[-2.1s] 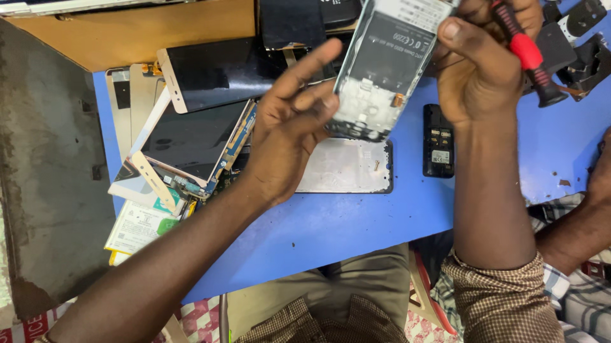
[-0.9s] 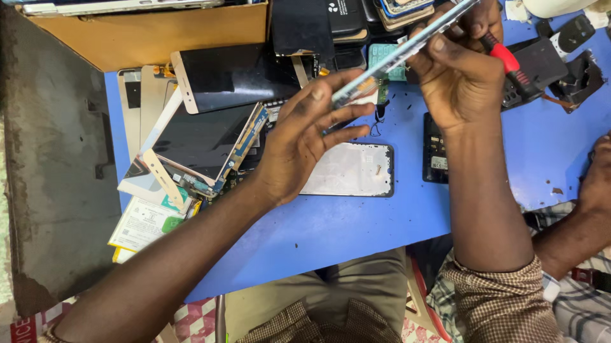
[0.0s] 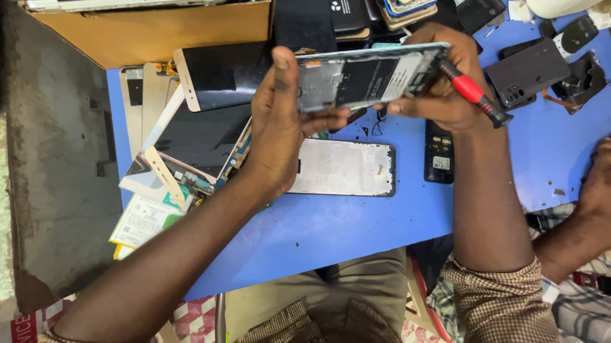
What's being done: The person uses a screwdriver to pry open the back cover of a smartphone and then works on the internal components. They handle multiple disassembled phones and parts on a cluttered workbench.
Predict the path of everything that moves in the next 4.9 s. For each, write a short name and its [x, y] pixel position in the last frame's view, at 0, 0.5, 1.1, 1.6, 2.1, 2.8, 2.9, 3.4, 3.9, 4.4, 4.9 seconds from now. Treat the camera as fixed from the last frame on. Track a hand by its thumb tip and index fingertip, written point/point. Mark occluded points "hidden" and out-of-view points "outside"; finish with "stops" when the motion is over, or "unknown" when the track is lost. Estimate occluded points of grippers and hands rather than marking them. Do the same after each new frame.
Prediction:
cracked smartphone with exposed back: [368, 80] [348, 65] [312, 124] [321, 133] [325, 138] [325, 134] [328, 130] [346, 130] [338, 126] [346, 132] [351, 138]
red and black screwdriver: [462, 84] [441, 80] [500, 73] [412, 124] [415, 130] [413, 124] [417, 127] [440, 118] [419, 121] [438, 116] [436, 89]
left hand: [282, 54]/[326, 72] [341, 119]/[310, 43] [233, 57]/[352, 92] [275, 55]/[356, 101] [308, 66]/[352, 99] [306, 65]/[354, 96] [306, 62]/[359, 92] [315, 66]/[379, 77] [296, 64]/[371, 87] [335, 101]/[351, 72] [334, 83]/[320, 107]
right hand: [392, 108]/[403, 71] [381, 100]/[371, 71] [477, 36]/[454, 45] [344, 133]/[366, 106] [345, 129]/[366, 113] [346, 117]/[370, 110] [351, 118]/[374, 112] [370, 102]/[390, 107] [357, 117]/[379, 106] [386, 113]/[387, 104] [391, 78]/[390, 96]

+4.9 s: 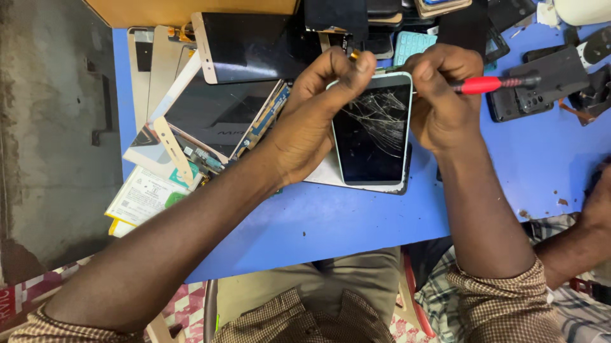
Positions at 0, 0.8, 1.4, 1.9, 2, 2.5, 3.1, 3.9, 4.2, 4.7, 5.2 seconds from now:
cracked smartphone with exposed back: [373, 130] [387, 109] [384, 157] [394, 146] [400, 146] [393, 86] [319, 70] [308, 78] [311, 80] [297, 76] [284, 72]
red and black screwdriver: [469, 87] [483, 78] [453, 88] [519, 61] [520, 65] [509, 66] [445, 85] [442, 113] [445, 120] [435, 119] [426, 132]
left hand: [370, 68]/[347, 93] [366, 78]/[381, 51] [405, 130]/[387, 66] [382, 199]/[399, 120] [395, 190]/[402, 117] [354, 72]/[367, 96] [244, 15]/[349, 42] [228, 17]/[339, 41] [230, 22]/[337, 51] [208, 3]/[318, 35] [180, 1]/[293, 33]
right hand: [423, 70]/[417, 90] [424, 68]/[426, 64] [410, 67]/[390, 71] [499, 15]/[462, 35] [506, 10]/[465, 31] [451, 75]/[440, 63] [414, 79]/[388, 77] [418, 131]/[408, 106] [458, 141]/[438, 118] [438, 130]/[411, 119] [422, 145]/[410, 139]

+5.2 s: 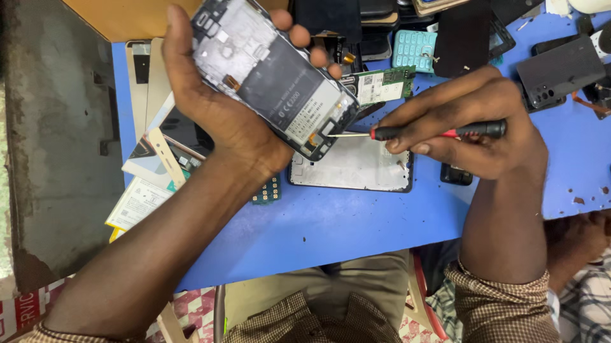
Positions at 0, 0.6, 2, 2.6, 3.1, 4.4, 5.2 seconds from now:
cracked smartphone with exposed back: [272, 76] [272, 72] [262, 67] [246, 55] [283, 82] [307, 98] [301, 99]
red and black screwdriver: [424, 131] [431, 116] [425, 118] [416, 114] [441, 113] [388, 104] [392, 101]
left hand: [160, 11]/[278, 36] [163, 23]/[275, 37] [144, 4]/[258, 15] [119, 1]/outside [215, 20]/[307, 45] [289, 27]/[345, 67] [242, 14]/[326, 60]
right hand: [420, 145]/[406, 139] [429, 126]/[415, 122] [419, 131]/[413, 127] [409, 136]/[403, 131] [435, 120]/[416, 114] [390, 69]/[371, 102] [401, 61]/[379, 109]

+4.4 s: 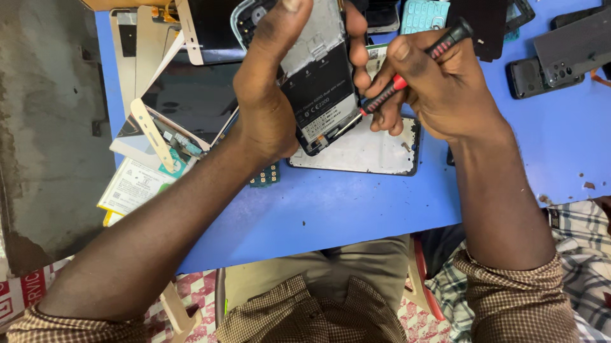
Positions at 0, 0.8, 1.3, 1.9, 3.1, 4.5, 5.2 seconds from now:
cracked smartphone with exposed back: [310, 74] [303, 77] [297, 71] [296, 69] [302, 76] [304, 63] [325, 70]
red and black screwdriver: [396, 85] [402, 80] [405, 82] [400, 79] [394, 82] [437, 56] [414, 81]
left hand: outside/[352, 40] outside/[331, 33] outside/[318, 26] outside/[323, 37] outside/[322, 41] [217, 0]/[321, 34] outside/[374, 19]
right hand: [401, 46]/[378, 83] [413, 35]/[387, 90] [417, 42]/[393, 93] [416, 36]/[391, 89] [398, 41]/[378, 91] [464, 27]/[415, 69] [404, 87]/[399, 48]

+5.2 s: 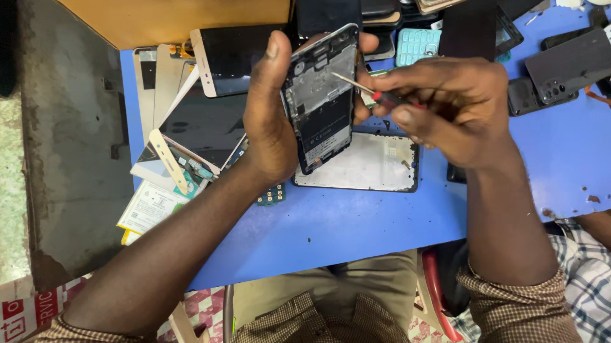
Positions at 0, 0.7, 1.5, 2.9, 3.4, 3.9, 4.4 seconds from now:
cracked smartphone with exposed back: [322, 98] [326, 106] [327, 109] [319, 113] [322, 118] [326, 124] [323, 124]
red and black screwdriver: [406, 104] [407, 109] [406, 115] [398, 114] [401, 119] [400, 121] [395, 123]
left hand: [270, 27]/[367, 50] [288, 31]/[368, 51] [309, 45]/[365, 63] [301, 39]/[368, 58] [285, 61]/[371, 41] [260, 25]/[365, 53] [267, 28]/[359, 53]
right hand: [398, 109]/[391, 76] [387, 107]/[379, 91] [391, 107]/[379, 100] [394, 111]/[371, 106] [395, 121]/[376, 108] [381, 113]/[371, 99] [373, 115]/[370, 103]

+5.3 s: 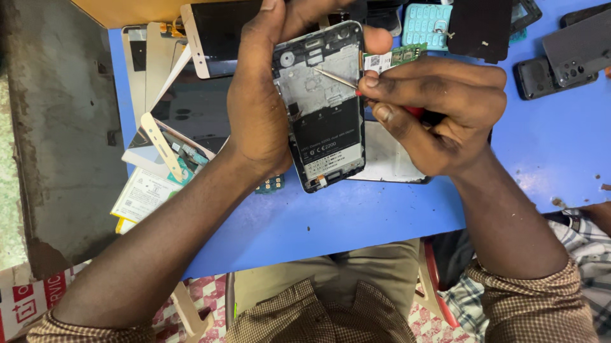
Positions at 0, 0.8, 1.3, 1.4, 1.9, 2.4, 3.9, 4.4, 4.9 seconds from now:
cracked smartphone with exposed back: [322, 108] [322, 104] [318, 100] [316, 94] [326, 102] [331, 104] [356, 86] [361, 87] [337, 68]
red and black screwdriver: [401, 107] [401, 103] [404, 98] [412, 92] [412, 93] [422, 100] [458, 77] stops
left hand: outside/[354, 8] [291, 49]/[361, 37] [279, 30]/[349, 26] [279, 26]/[347, 24] [309, 25]/[361, 37] [312, 23]/[363, 52] [408, 153]/[390, 13] [413, 147]/[385, 16] [357, 107]/[371, 19]
right hand: [380, 98]/[376, 86] [377, 103]/[382, 81] [382, 98]/[387, 76] [391, 89]/[395, 67] [384, 87]/[388, 73] [419, 86]/[380, 85] [435, 86]/[449, 65] [432, 88]/[445, 65] [441, 81]/[443, 60]

